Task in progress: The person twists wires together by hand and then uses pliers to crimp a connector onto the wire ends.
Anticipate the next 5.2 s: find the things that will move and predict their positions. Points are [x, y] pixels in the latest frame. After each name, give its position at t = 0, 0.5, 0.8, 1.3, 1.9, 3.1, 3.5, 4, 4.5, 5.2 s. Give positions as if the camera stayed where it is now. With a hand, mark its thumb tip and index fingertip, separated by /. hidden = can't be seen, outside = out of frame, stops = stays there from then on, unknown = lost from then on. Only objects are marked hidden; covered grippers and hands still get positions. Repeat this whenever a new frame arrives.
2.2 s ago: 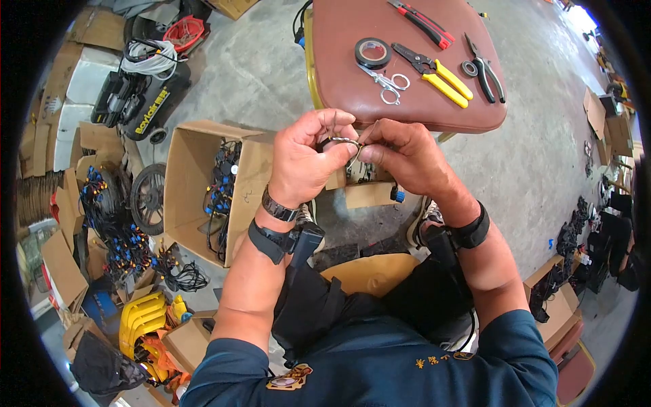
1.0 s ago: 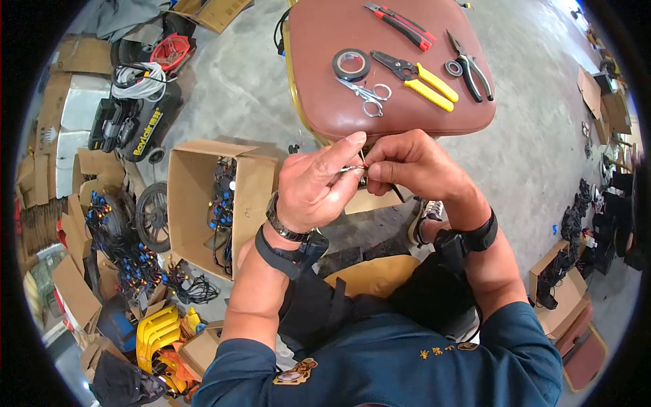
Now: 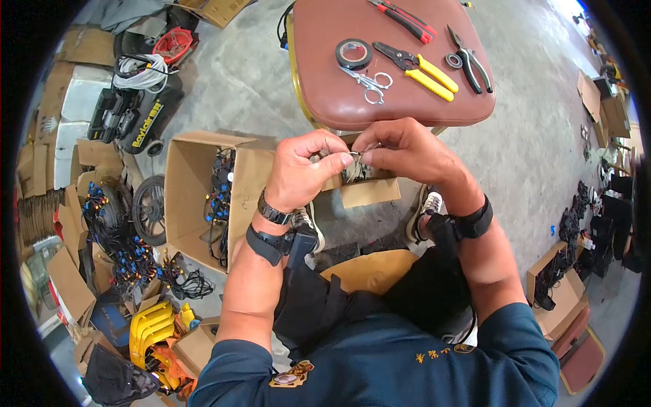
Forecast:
black cable with stripped wire ends and blue connector: [355, 155] [354, 164] [353, 165] [352, 159] [349, 153] [334, 137] [342, 143] [345, 152] [350, 152] [338, 139]
left hand: [347, 160]/[345, 158] [352, 170]/[350, 166] [349, 169]/[349, 164] [349, 163]/[347, 165] [346, 158]/[346, 149] [327, 146]/[330, 134] [336, 150]/[340, 136] [340, 158]/[342, 144] [345, 159]/[346, 150] [332, 140]/[330, 124]
right hand: [366, 158]/[361, 155] [362, 162]/[360, 171] [361, 166]/[359, 172] [363, 160]/[363, 158] [367, 151]/[369, 151] [427, 86]/[427, 65] [356, 143]/[351, 131] [356, 153]/[356, 153] [360, 150]/[354, 149] [353, 140]/[344, 131]

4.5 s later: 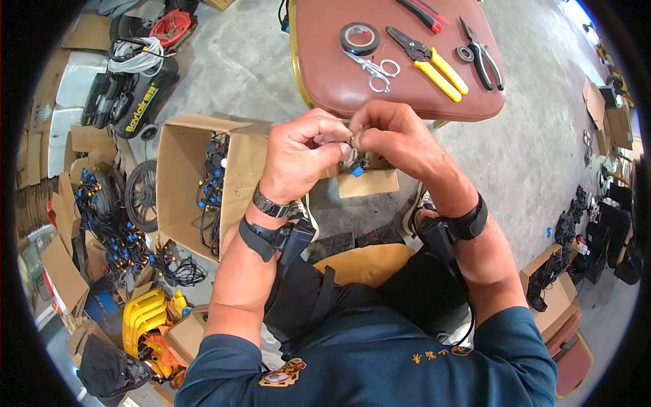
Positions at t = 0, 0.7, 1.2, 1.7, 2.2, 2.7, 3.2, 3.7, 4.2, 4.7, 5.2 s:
black cable with stripped wire ends and blue connector: [352, 142] [339, 128] [341, 132] [353, 135] [337, 122] [330, 117] [329, 121] [342, 130] [337, 132] [317, 141] [336, 144]
yellow-handled wire stripper: [428, 60] [428, 60] [428, 60] [428, 60] [428, 60] [428, 60] [428, 60] [425, 59] [458, 55] [386, 111] [429, 53]
left hand: [346, 150]/[348, 140] [333, 129]/[331, 111] [336, 134]/[336, 117] [346, 142]/[349, 133] [326, 124]/[327, 106] [319, 116]/[318, 91] [315, 116]/[315, 89] [333, 128]/[337, 104] [328, 127]/[332, 105] [306, 136]/[309, 117] [331, 142]/[338, 125]
right hand: [363, 141]/[357, 140] [356, 131]/[347, 120] [357, 133]/[355, 130] [358, 147]/[357, 139] [359, 149]/[340, 120] [355, 153]/[341, 119] [350, 141]/[344, 130] [432, 83]/[437, 57] [472, 66]/[444, 50] [391, 134]/[378, 105] [465, 59]/[477, 35]

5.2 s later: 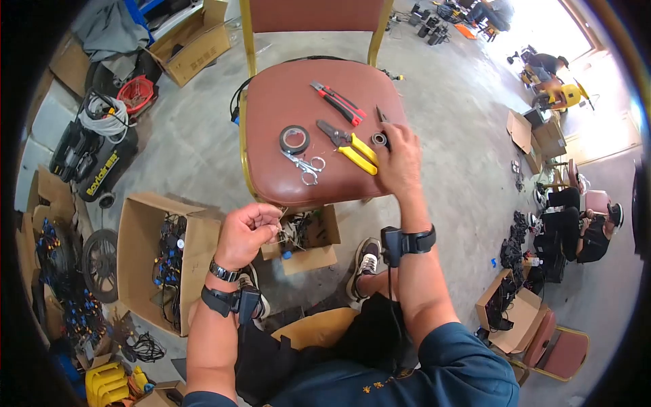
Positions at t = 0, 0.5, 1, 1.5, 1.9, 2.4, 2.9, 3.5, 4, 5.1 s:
black cable with stripped wire ends and blue connector: [279, 229] [276, 211] [237, 205] [242, 210] [242, 211] [245, 212] [247, 212] [252, 210] [255, 216] [268, 245]
black-handled needle-nose pliers: [388, 129] [416, 123] [294, 222] [268, 237] [265, 231] [267, 229] [270, 227] [276, 226] [285, 233] [299, 255]
left hand: [275, 228]/[279, 214] [272, 218]/[274, 203] [231, 207]/[226, 190] [239, 213]/[233, 194] [239, 213]/[234, 191] [243, 214]/[237, 191] [246, 214]/[239, 192] [248, 214]/[246, 201] [255, 222]/[253, 217] [266, 251]/[262, 249]
right hand: [376, 146]/[386, 123] [421, 138]/[415, 119] [299, 243]/[302, 239] [263, 252]/[269, 255] [264, 250]/[259, 245] [265, 247]/[263, 232] [267, 244]/[272, 238] [274, 243]/[281, 244] [284, 249]/[294, 256] [299, 267]/[310, 272]

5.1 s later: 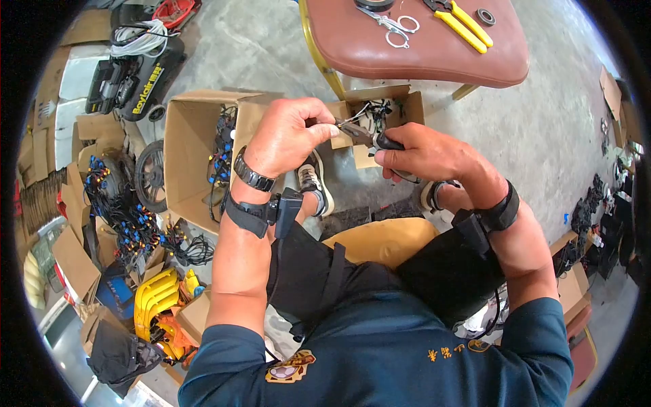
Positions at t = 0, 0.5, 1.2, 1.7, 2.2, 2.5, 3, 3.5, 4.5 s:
black cable with stripped wire ends and blue connector: [336, 124] [340, 138] [342, 121] [342, 128] [336, 104] [322, 76] [325, 53] [333, 57] [332, 56]
black-handled needle-nose pliers: [377, 141] [380, 150] [384, 137] [383, 143] [389, 126] [385, 122] [358, 101] [356, 101] [361, 95]
left hand: [332, 132]/[328, 129] [337, 144]/[334, 135] [337, 125]/[336, 119] [340, 133]/[338, 126] [331, 112]/[330, 106] [317, 85]/[316, 73] [318, 59]/[319, 49] [330, 63]/[327, 44] [328, 63]/[333, 43]
right hand: [377, 157]/[390, 166] [382, 166]/[399, 176] [388, 152]/[398, 160] [387, 158]/[397, 167] [395, 143]/[407, 151] [392, 144]/[401, 151] [355, 123]/[345, 118] [349, 122]/[344, 100] [353, 114]/[349, 86]

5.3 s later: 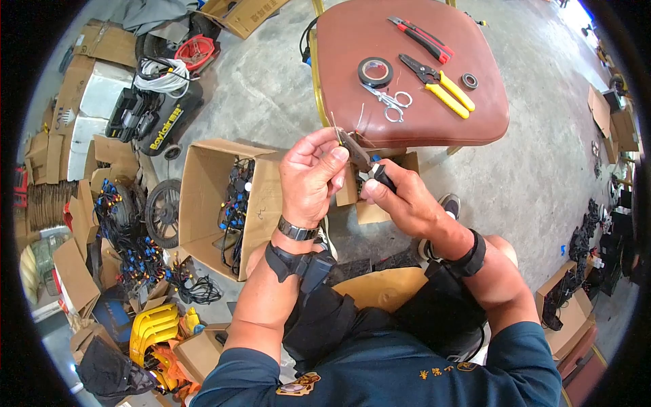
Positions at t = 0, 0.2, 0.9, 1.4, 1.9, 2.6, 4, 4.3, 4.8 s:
black cable with stripped wire ends and blue connector: [341, 142] [342, 145] [341, 141] [341, 136] [340, 137] [336, 140] [355, 162] [363, 173] [371, 188]
black-handled needle-nose pliers: [371, 168] [376, 169] [367, 165] [366, 162] [365, 163] [371, 164] [393, 179] [396, 187] [397, 199]
left hand: [343, 150]/[338, 130] [343, 155]/[336, 133] [338, 147]/[336, 125] [339, 145]/[336, 123] [337, 145]/[330, 121] [338, 146]/[325, 122] [352, 168]/[352, 127] [354, 179]/[372, 143] [358, 202]/[379, 176]
right hand: [370, 184]/[372, 182] [378, 186]/[385, 199] [364, 185]/[367, 153] [361, 180]/[364, 149] [359, 182]/[362, 152] [369, 181]/[375, 168] [392, 190]/[399, 206] [394, 200]/[402, 208] [398, 214]/[408, 219]

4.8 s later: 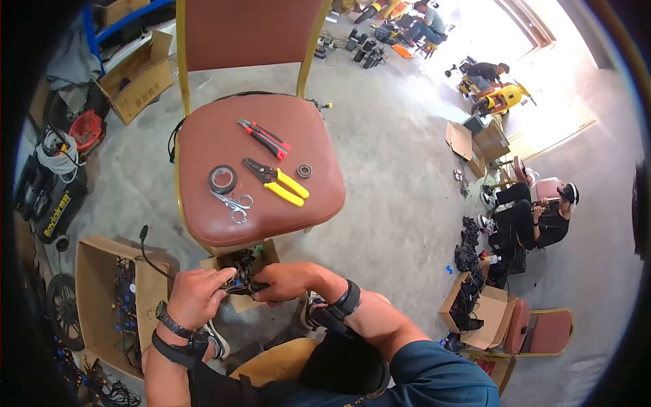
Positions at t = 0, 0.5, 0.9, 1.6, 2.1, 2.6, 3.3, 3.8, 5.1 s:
black cable with stripped wire ends and blue connector: [229, 282] [189, 255] [177, 237] [179, 237] [177, 236] [175, 240] [190, 246] [213, 274] [202, 263]
black-handled needle-nose pliers: [254, 286] [252, 261] [216, 266] [206, 260] [205, 257] [209, 260] [227, 259] [252, 277] [265, 245]
left hand: [222, 295]/[232, 271] [186, 261]/[184, 251] [174, 242]/[174, 231] [173, 243]/[172, 227] [172, 243]/[171, 225] [176, 248]/[162, 225] [192, 253]/[175, 225] [211, 279]/[214, 248] [201, 268]/[195, 265]
right hand: [257, 298]/[269, 300] [257, 275]/[261, 274] [217, 280]/[219, 274] [204, 274]/[200, 252] [202, 271]/[199, 246] [208, 274]/[209, 266] [227, 274]/[233, 276] [257, 288]/[268, 287] [269, 253]/[273, 263]

